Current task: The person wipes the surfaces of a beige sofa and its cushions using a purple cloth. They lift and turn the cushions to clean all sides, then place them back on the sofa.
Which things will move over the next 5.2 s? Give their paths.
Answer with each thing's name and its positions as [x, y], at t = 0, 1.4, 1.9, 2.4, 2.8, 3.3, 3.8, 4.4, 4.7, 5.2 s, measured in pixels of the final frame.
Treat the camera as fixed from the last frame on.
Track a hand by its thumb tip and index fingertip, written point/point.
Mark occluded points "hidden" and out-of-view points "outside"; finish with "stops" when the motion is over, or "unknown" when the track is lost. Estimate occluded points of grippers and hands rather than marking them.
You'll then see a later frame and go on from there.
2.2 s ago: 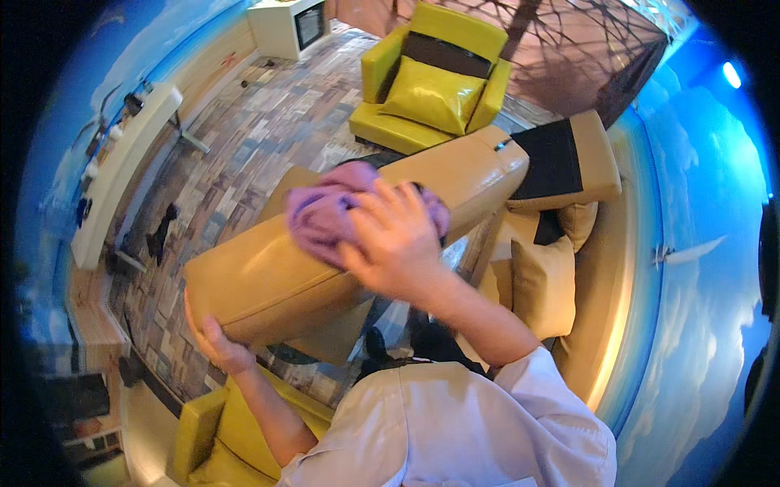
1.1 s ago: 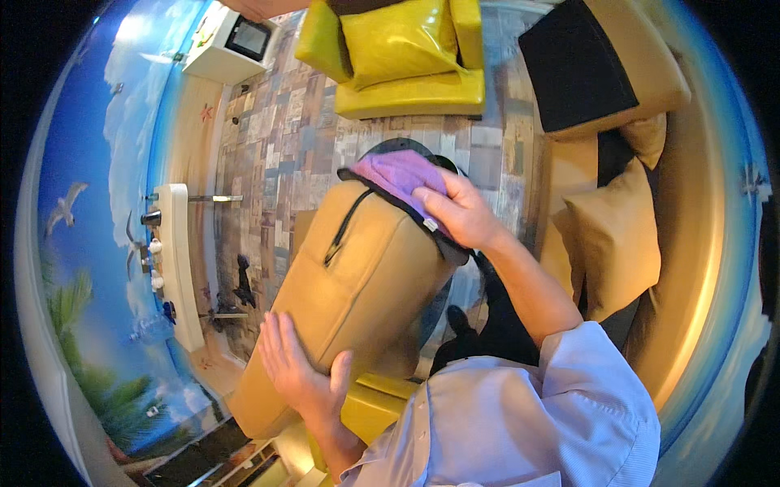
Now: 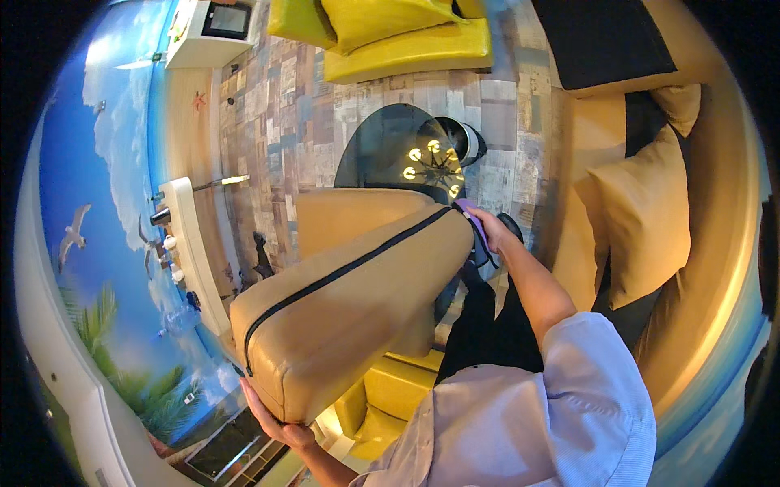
purple cloth with dark backing: [478, 231] hidden [248, 345] [312, 213] [410, 173] [401, 172] [391, 171] [356, 315] [350, 286] [354, 181]
beige leather seat cushion with zipper: [347, 310] [293, 378] [249, 397] [290, 328] [298, 302] [346, 296] [309, 308] [333, 390] [332, 370] [353, 294]
left hand: [286, 429]/[245, 385] [264, 456]/[263, 443] [232, 438]/[230, 416] [259, 351]/[213, 343] [275, 357]/[233, 355] [363, 379]/[358, 375] [317, 389]/[325, 375] [348, 466]/[358, 455] [353, 442]/[362, 430] [357, 351]/[373, 347]
right hand: [468, 207]/[455, 215] [350, 303]/[349, 301] [258, 356]/[242, 337] [298, 218]/[294, 184] [391, 157]/[390, 139] [421, 132]/[421, 126] [334, 157]/[339, 156] [345, 315]/[362, 310] [342, 292]/[356, 284] [343, 181]/[346, 173]

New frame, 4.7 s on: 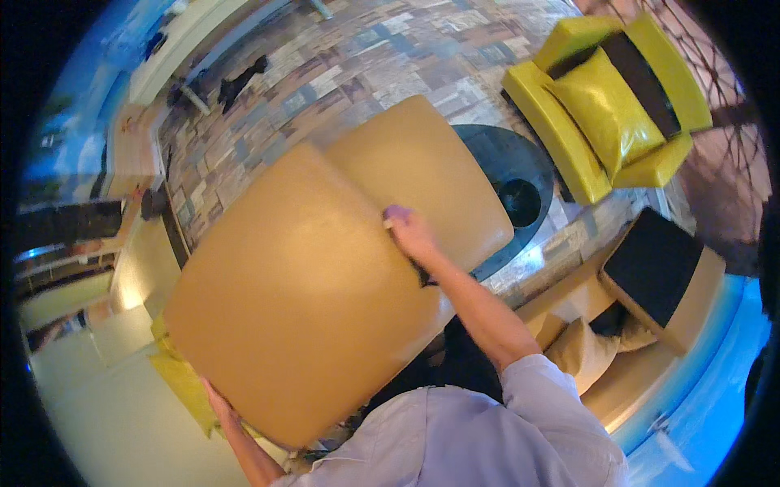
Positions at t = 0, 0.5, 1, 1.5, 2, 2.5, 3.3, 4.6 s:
purple cloth with dark backing: [397, 222] [509, 168] [533, 317] [485, 400] [448, 419] [459, 422] [435, 425] [444, 428]
beige leather seat cushion with zipper: [302, 292] [378, 226] [388, 225] [421, 228] [360, 113] stops
beige throw pillow: [581, 356] [581, 356] [581, 356] [581, 356] [581, 356] [581, 356] [570, 365] [612, 442]
left hand: [200, 378]/[212, 366] [294, 276]/[301, 283] [286, 279]/[276, 279] [393, 312]/[396, 284] [437, 342]/[436, 322] [493, 323]/[489, 307] [557, 320]/[570, 312] [653, 409]/[655, 403]
right hand: [390, 219]/[397, 224] [508, 159]/[508, 154] [550, 312]/[545, 302] [493, 397]/[489, 394] [460, 415]/[457, 411] [470, 422]/[468, 418] [442, 430]/[434, 425] [451, 433]/[450, 429]

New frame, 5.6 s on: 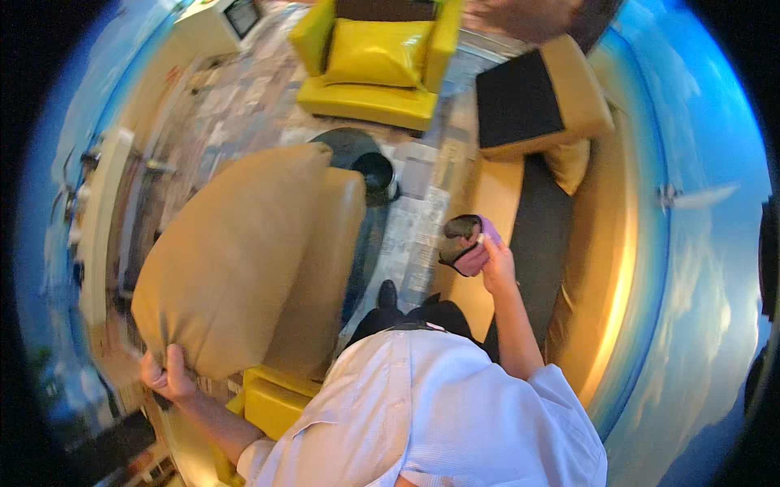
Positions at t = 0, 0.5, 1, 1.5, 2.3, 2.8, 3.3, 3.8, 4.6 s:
purple cloth with dark backing: [469, 243] [358, 146] [287, 316] [324, 190] [278, 243] [393, 168] [341, 202] [230, 352] [328, 336]
beige throw pillow: [229, 262] [269, 280] [288, 289] [293, 301] [276, 343] [280, 350] [262, 389] [266, 449] [280, 439]
left hand: [170, 346]/[167, 334] [315, 373]/[295, 384] [336, 389]/[326, 393] [337, 361]/[316, 391] [318, 356]/[299, 377] [327, 356]/[300, 376] [289, 383]/[281, 377] [312, 469]/[314, 460] outside/[310, 480]
right hand: [488, 235]/[479, 230] [372, 173]/[357, 151] [325, 341]/[305, 331] [337, 210]/[335, 200] [311, 248]/[297, 236] [378, 141]/[371, 135] [329, 168]/[307, 172] [210, 342]/[202, 336] [320, 324]/[310, 313]

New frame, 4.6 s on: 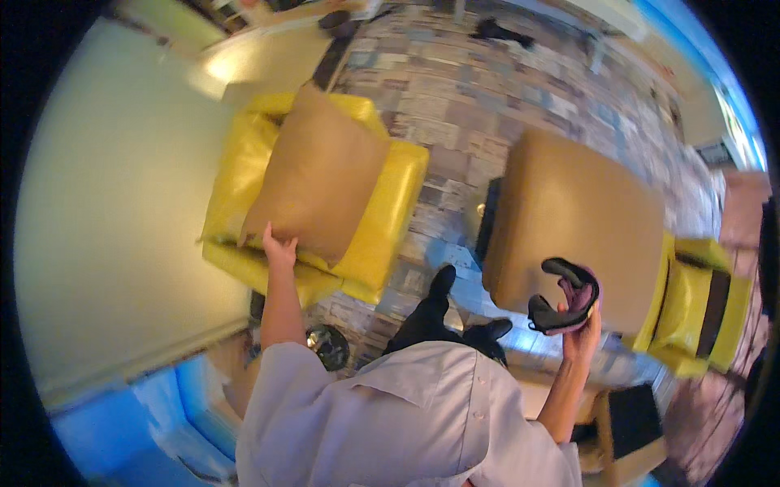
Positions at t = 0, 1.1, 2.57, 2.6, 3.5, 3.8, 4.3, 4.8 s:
purple cloth with dark backing: [569, 296] [565, 399] [589, 410] [590, 412] [607, 402] [604, 410] [609, 419] [611, 457]
beige seat cushion with black underside: [631, 429] [631, 429] [631, 429] [631, 429] [649, 421] [648, 426] [670, 408] [671, 420]
beige throw pillow: [317, 177] hidden hidden hidden [360, 202] stops
beige throw pillow: [612, 449] [612, 449] [612, 449] [612, 449] [612, 449] [612, 449] [626, 452] [615, 480]
left hand: [266, 222]/[273, 221] [578, 222]/[578, 220] [670, 338]/[671, 337] [671, 341]/[673, 341] [666, 433]/[643, 460] [665, 437]/[645, 458] [687, 415]/[669, 441] [693, 425]/[675, 454]
right hand: [599, 299]/[589, 275] [573, 410]/[575, 400] [583, 426]/[581, 425] [584, 428]/[581, 427] [603, 411]/[591, 417] [607, 414]/[595, 422] [605, 431]/[601, 428] [600, 472]/[600, 467]

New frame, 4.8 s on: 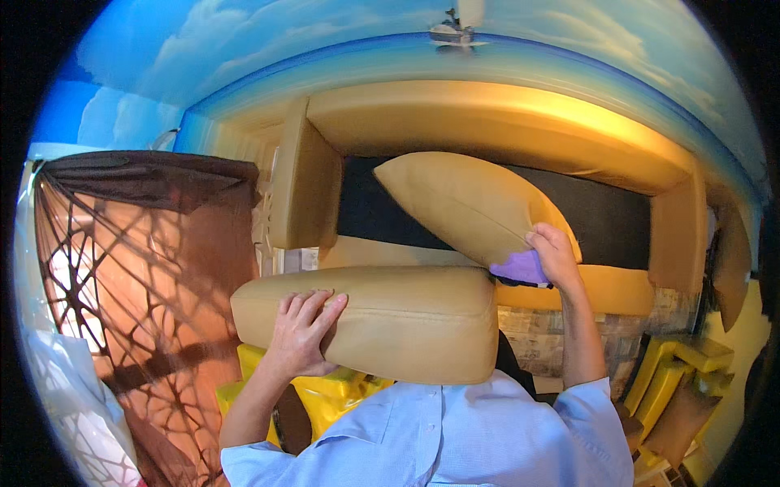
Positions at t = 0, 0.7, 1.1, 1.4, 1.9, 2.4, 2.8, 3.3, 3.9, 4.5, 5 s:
purple cloth with dark backing: [520, 269] [613, 329] [601, 358] [575, 372] [527, 438] outside [422, 486] [434, 480] [403, 481] [426, 460] [407, 460]
beige seat cushion with black underside: [372, 323] [361, 184] [369, 170] [366, 169] [375, 157] [373, 160] [383, 165] stops
beige throw pillow: [475, 209] [600, 279] [604, 323] [579, 348] [537, 385] [473, 409] [443, 414] [448, 431] [441, 440] [455, 436] [452, 439]
left hand: [333, 355]/[340, 296] [326, 193]/[302, 144] [347, 150]/[318, 110] [330, 148]/[306, 110] [331, 122]/[320, 95] [324, 120]/[315, 97] [350, 124]/[336, 97] [351, 123]/[331, 98] [353, 125]/[336, 97] [348, 122]/[331, 100] [354, 125]/[332, 103]
right hand: [529, 236]/[528, 243] [650, 327]/[646, 323] [631, 367]/[626, 363] [598, 383]/[595, 377] [551, 461]/[551, 454] outside outside [454, 486]/[453, 485] outside [451, 472]/[450, 469] [431, 479]/[428, 465]

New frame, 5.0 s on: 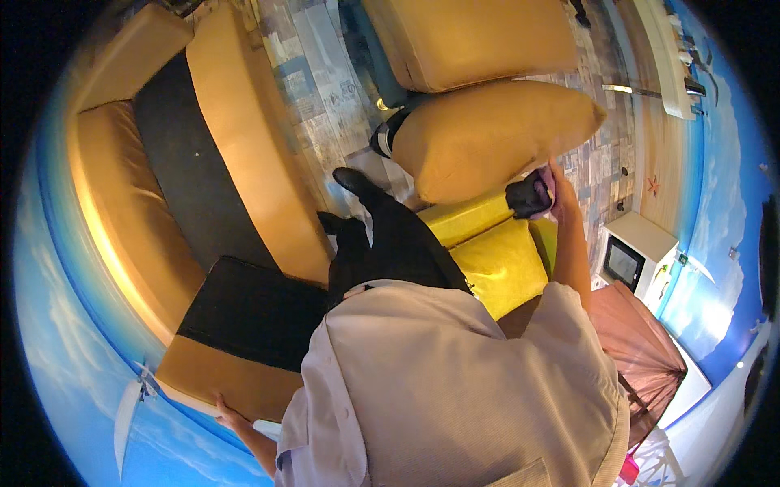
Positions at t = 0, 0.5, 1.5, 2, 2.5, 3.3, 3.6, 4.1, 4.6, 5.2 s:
purple cloth with dark backing: [533, 194] [512, 209] [506, 187] [509, 198] [512, 211] [517, 249] [482, 212] [387, 140] [218, 160] [99, 221]
beige seat cushion with black underside: [240, 341] [240, 340] [240, 338] [238, 340] [239, 339] [233, 340] [236, 346] [232, 360] [207, 350] [185, 329]
beige throw pillow: [490, 138] [492, 151] [490, 134] [488, 138] [486, 151] [476, 196] [441, 243] [441, 243] hidden hidden
left hand: [217, 391]/[219, 402] [219, 393]/[219, 400] [219, 392]/[219, 400] [219, 392]/[217, 403] [217, 392]/[214, 401] [217, 395]/[216, 401] [222, 394]/[216, 403] [229, 384]/[221, 412] [229, 377]/[206, 399] [208, 313]/[162, 334]
right hand: [552, 157]/[536, 161] [523, 162]/[510, 165] [522, 138]/[506, 145] [531, 150]/[519, 160] [533, 161]/[514, 161] [512, 214]/[507, 219] [476, 188]/[471, 200] [386, 110]/[372, 117] [200, 129]/[198, 156] [119, 232]/[106, 227]

